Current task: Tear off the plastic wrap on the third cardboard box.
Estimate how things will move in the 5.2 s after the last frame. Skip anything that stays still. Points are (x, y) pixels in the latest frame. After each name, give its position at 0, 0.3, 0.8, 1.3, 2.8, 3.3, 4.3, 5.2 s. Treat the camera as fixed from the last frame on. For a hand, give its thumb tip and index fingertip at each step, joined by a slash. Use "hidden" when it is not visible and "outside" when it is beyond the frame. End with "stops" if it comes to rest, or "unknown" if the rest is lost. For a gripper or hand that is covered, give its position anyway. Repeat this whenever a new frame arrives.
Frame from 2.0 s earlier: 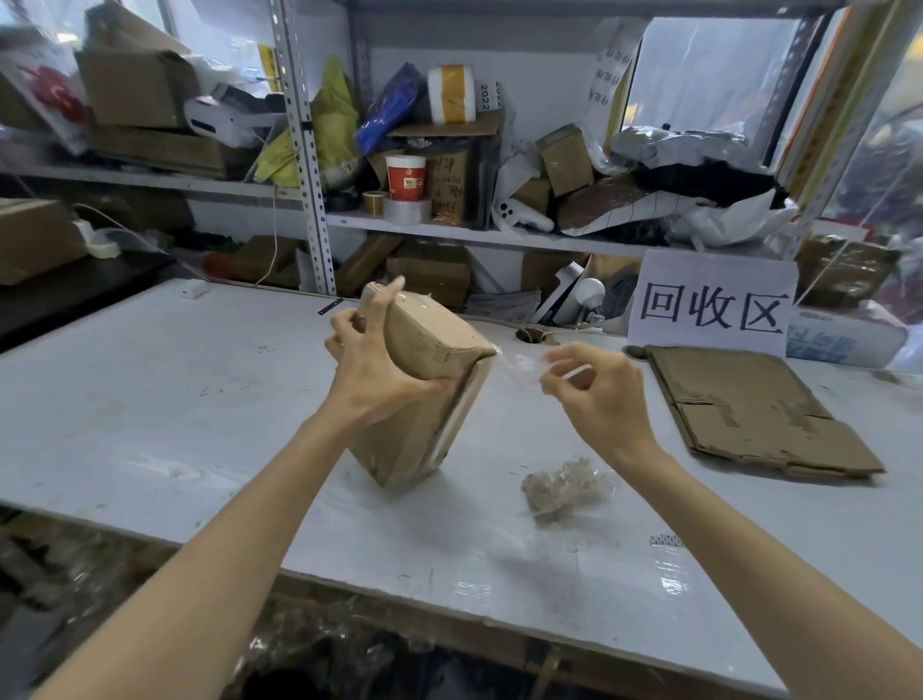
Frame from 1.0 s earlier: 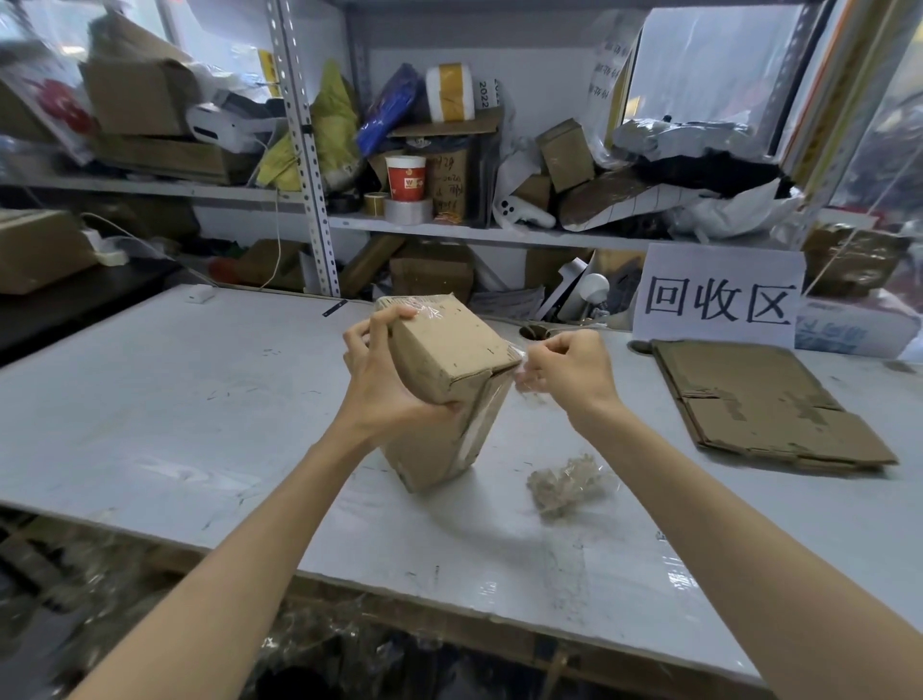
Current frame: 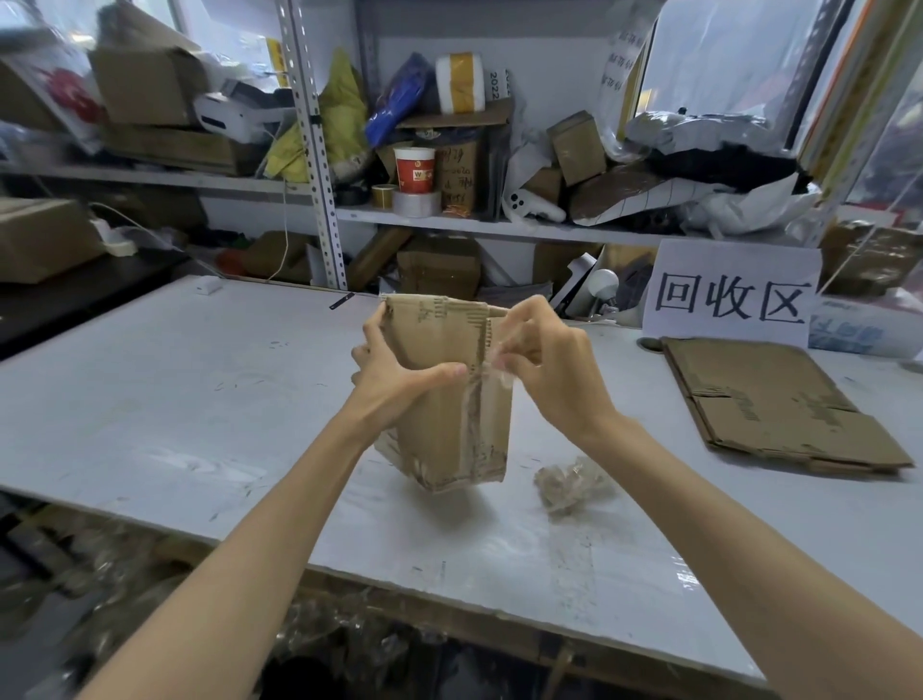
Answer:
small brown cardboard box: (444, 390) (456, 390) (453, 383) (455, 382) (445, 364) (456, 364) (449, 364) (439, 378)
clear plastic tape strip: (486, 378) (503, 378) (493, 376) (491, 382) (489, 431) (502, 393) (486, 426) (488, 417)
left hand: (467, 364)/(391, 302) (470, 350)/(412, 308) (464, 361)/(399, 325) (464, 365)/(404, 329) (465, 359)/(393, 328) (473, 367)/(402, 327) (495, 382)/(392, 335) (480, 358)/(403, 323)
right hand: (504, 355)/(511, 326) (497, 364)/(513, 345) (482, 389)/(487, 353) (490, 381)/(511, 359) (517, 426)/(496, 427) (508, 378)/(513, 377) (492, 424)/(506, 417) (489, 415)/(516, 373)

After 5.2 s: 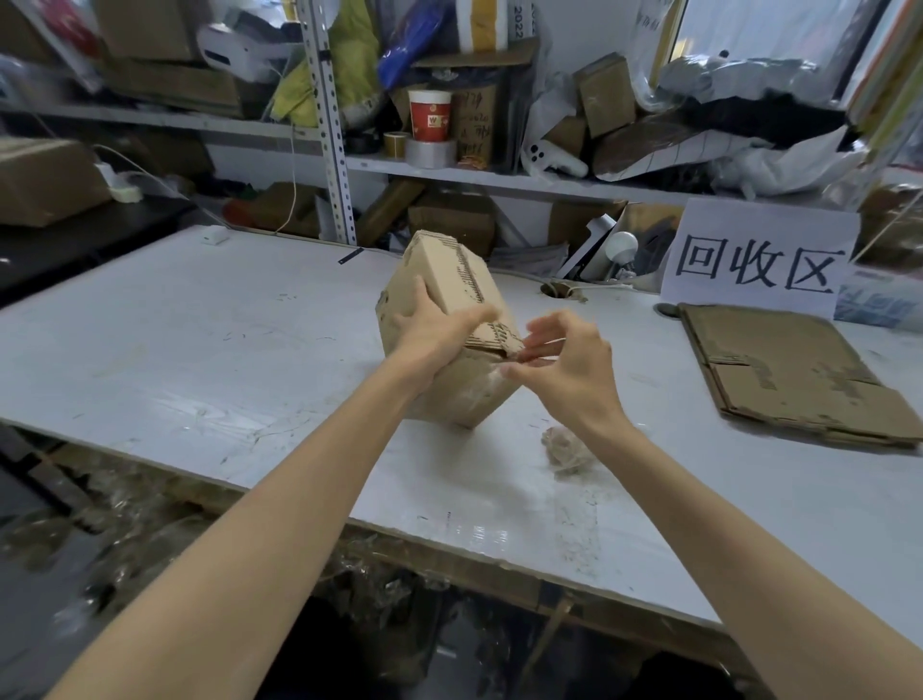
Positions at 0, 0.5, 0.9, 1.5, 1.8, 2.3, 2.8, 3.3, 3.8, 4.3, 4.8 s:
small brown cardboard box: (450, 332) (459, 355) (456, 354) (462, 358) (463, 358) (456, 354) (460, 356) (462, 354) (459, 329) (454, 326) (465, 326)
clear plastic tape strip: (499, 372) (504, 370) (508, 375) (506, 358) (510, 365) (586, 378) (585, 428) (559, 416) (536, 406) stops
clear plastic tape strip: hidden hidden hidden hidden hidden hidden hidden hidden (470, 359) (479, 331) (495, 334)
left hand: (494, 312)/(415, 274) (474, 335)/(417, 315) (477, 336)/(436, 322) (477, 336)/(446, 295) (496, 344)/(450, 301) (483, 338)/(435, 301) (493, 338)/(440, 299) (482, 339)/(428, 305) (458, 302)/(431, 254) (459, 301)/(422, 250) (468, 318)/(436, 254)
right hand: (500, 370)/(531, 327) (523, 366)/(513, 336) (528, 368)/(516, 366) (496, 358)/(515, 343) (507, 356)/(524, 354) (593, 358)/(598, 353) (595, 402)/(576, 393) (496, 383)/(506, 340) (503, 295)/(509, 288) (488, 319)/(497, 307) (508, 305)/(527, 298)

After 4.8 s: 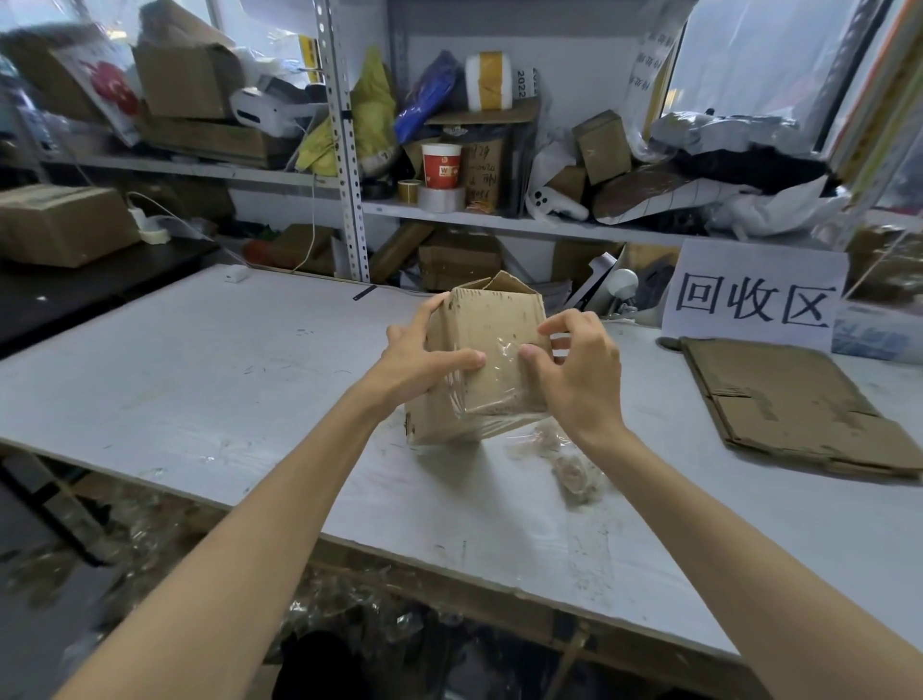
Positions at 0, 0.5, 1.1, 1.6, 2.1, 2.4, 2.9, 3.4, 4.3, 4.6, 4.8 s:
small brown cardboard box: (480, 361) (484, 364) (485, 365) (487, 361) (483, 357) (487, 357) (496, 365) (477, 352) (457, 360) stops
clear plastic tape strip: (508, 368) (524, 358) (523, 366) (531, 362) (541, 352) (540, 354) (561, 346) (541, 336) (540, 328) (550, 326) (515, 342)
left hand: (484, 353)/(452, 294) (511, 357)/(462, 301) (516, 352)/(468, 297) (521, 344)/(462, 286) (513, 399)/(442, 278) (531, 396)/(454, 282) (548, 393)/(510, 280) (534, 392)/(500, 265) (463, 389)/(436, 294) (463, 397)/(441, 300) (485, 377)/(453, 296)
right hand: (520, 342)/(537, 334) (530, 350)/(542, 335) (543, 384)/(538, 388) (516, 379)/(527, 350) (548, 365)/(568, 368) (528, 365)/(543, 356) (551, 365)/(572, 345) (525, 347)/(529, 335) (557, 319)/(570, 313) (549, 338)/(599, 276) (519, 332)/(523, 325)

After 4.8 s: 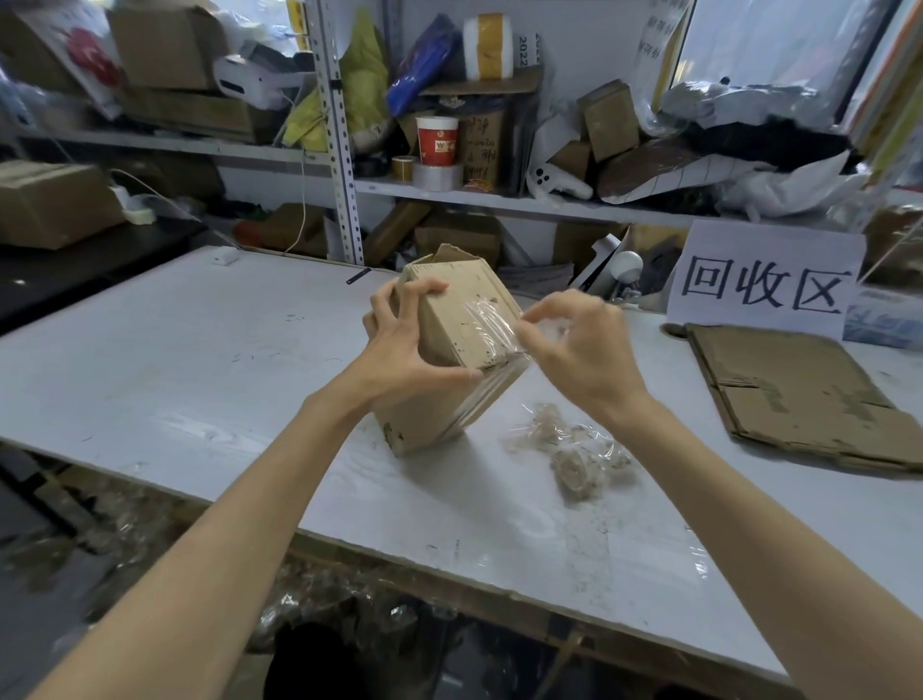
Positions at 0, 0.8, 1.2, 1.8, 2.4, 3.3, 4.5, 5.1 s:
small brown cardboard box: (450, 351) (433, 355) (431, 357) (435, 359) (451, 352) (458, 342) (470, 360) (464, 378)
clear plastic tape strip: (512, 332) (487, 343) (471, 343) (491, 333) (536, 319) (544, 368) (548, 344) (527, 333)
left hand: (479, 371)/(446, 282) (468, 351)/(423, 283) (463, 354)/(419, 285) (483, 389)/(432, 288) (501, 383)/(449, 288) (497, 400)/(458, 296) (497, 372)/(432, 285) (491, 339)/(411, 285)
right hand: (516, 322)/(521, 314) (482, 351)/(491, 326) (457, 355)/(483, 332) (475, 347)/(492, 341) (536, 333)/(543, 334) (518, 350)/(549, 338) (570, 317)/(564, 320) (537, 316)/(565, 288)

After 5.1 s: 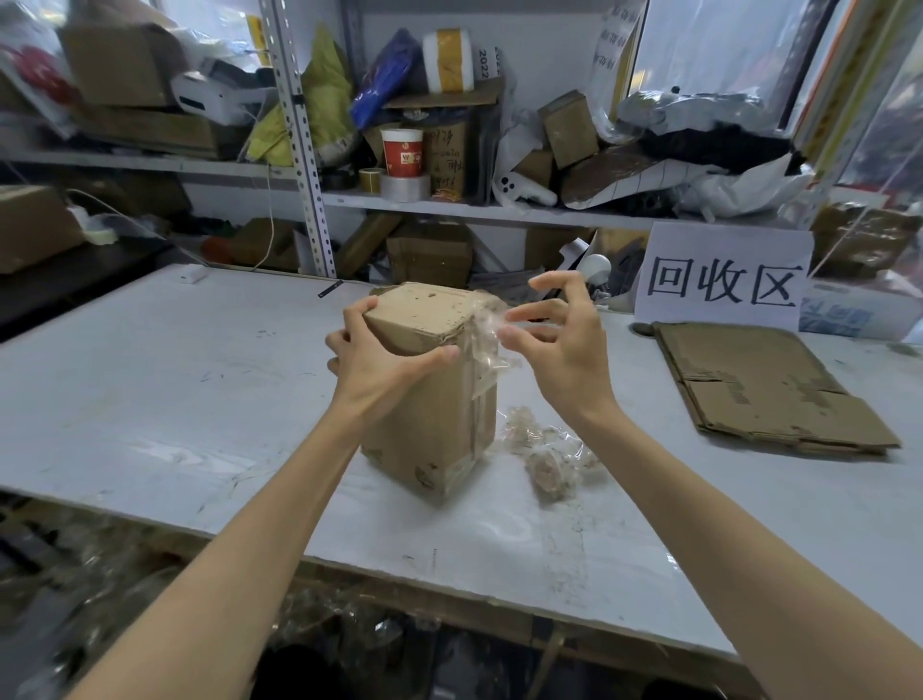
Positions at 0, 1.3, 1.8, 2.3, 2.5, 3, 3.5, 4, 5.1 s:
small brown cardboard box: (433, 387) (424, 386) (427, 396) (420, 385) (426, 383) (428, 380) (425, 368) stops
clear plastic tape strip: (490, 339) (455, 337) (466, 373) (441, 354) (463, 350) (467, 370) (469, 393) (459, 399) (467, 409)
left hand: (457, 347)/(377, 297) (437, 369)/(341, 295) (437, 355)/(377, 294) (433, 375)/(358, 307) (441, 374)/(368, 306) (444, 370)/(373, 307) (442, 377)/(365, 308) (439, 369)/(358, 310) (450, 368)/(362, 315)
right hand: (500, 322)/(525, 294) (451, 350)/(453, 310) (465, 356)/(490, 314) (440, 388)/(444, 347) (454, 360)/(470, 347) (476, 355)/(483, 340) (474, 392)/(461, 386) (451, 391)/(459, 366) (465, 414)/(472, 410)

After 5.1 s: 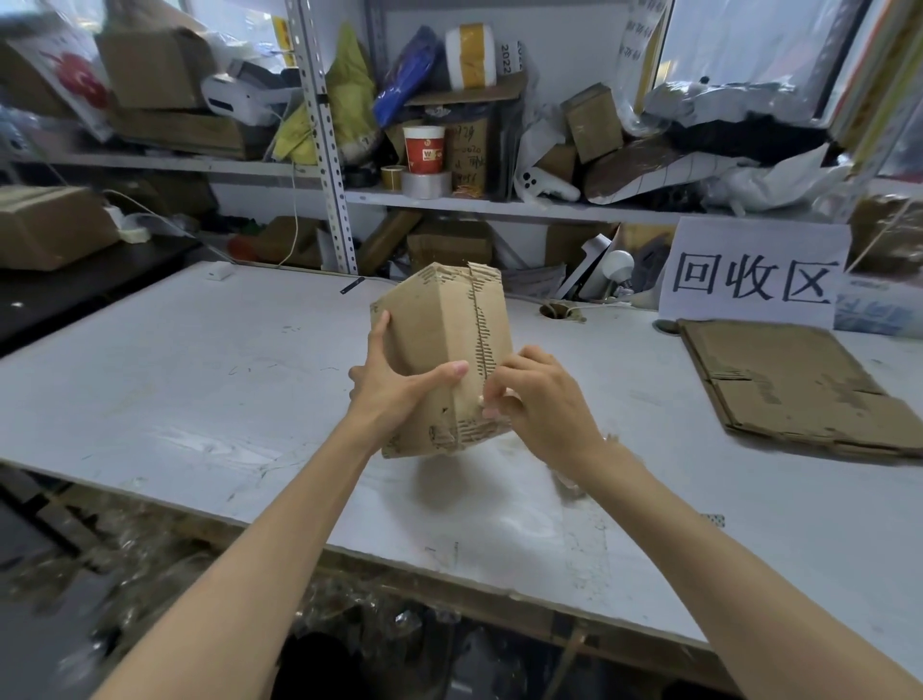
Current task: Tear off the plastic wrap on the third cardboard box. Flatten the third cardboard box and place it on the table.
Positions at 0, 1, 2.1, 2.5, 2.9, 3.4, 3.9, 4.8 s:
small brown cardboard box: (443, 359) (444, 356) (432, 360) (426, 364) (424, 367) (418, 372) (433, 370) (465, 308)
clear plastic tape strip: (490, 404) (506, 414) (500, 399) (478, 394) (477, 395) (554, 387) (544, 420) (547, 429)
left hand: (474, 362)/(386, 310) (479, 341)/(390, 315) (452, 367)/(393, 294) (442, 365)/(404, 307) (449, 342)/(398, 306) (427, 354)/(386, 318) (454, 360)/(406, 315) (381, 286)/(388, 303)
right hand: (488, 409)/(495, 405) (502, 408)/(520, 401) (509, 392)/(499, 376) (488, 394)/(475, 374) (478, 399)/(487, 369) (572, 373)/(558, 365) (545, 400)/(563, 412) (489, 354)/(544, 297)

